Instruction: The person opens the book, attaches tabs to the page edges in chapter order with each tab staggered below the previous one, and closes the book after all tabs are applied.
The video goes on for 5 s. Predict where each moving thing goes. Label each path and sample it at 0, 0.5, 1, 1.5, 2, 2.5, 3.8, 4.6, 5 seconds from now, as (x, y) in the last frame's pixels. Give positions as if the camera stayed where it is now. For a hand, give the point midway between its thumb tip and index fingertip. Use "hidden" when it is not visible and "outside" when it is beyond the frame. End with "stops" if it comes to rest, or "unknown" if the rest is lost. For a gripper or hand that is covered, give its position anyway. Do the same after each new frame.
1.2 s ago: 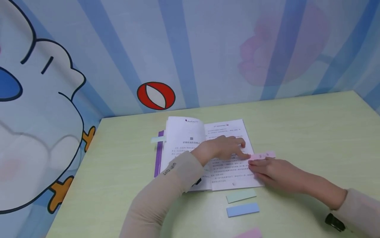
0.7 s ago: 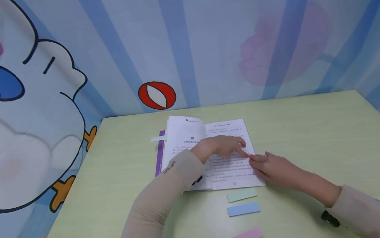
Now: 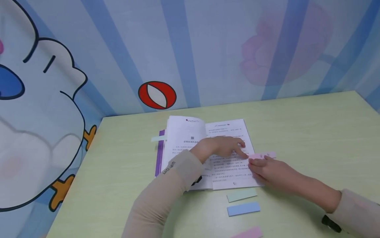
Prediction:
purple illustrated book: (207, 156) (207, 156) (207, 156) (207, 156) (207, 156) (207, 156) (207, 155) (211, 151) (222, 150)
left hand: (237, 151) (231, 148) (206, 148) (188, 160) (179, 166) (163, 161) (167, 151) (186, 132) (207, 137)
right hand: (246, 166) (246, 161) (240, 153) (215, 159) (203, 168) (200, 170) (199, 162) (199, 144) (215, 135)

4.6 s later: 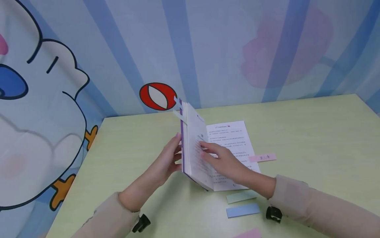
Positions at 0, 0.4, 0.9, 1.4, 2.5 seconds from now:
purple illustrated book: (211, 152) (221, 152) (230, 149) (231, 152) (231, 154)
left hand: (186, 134) (206, 139) (220, 152) (223, 161) (221, 159)
right hand: (199, 145) (215, 137) (235, 142) (249, 153) (228, 155)

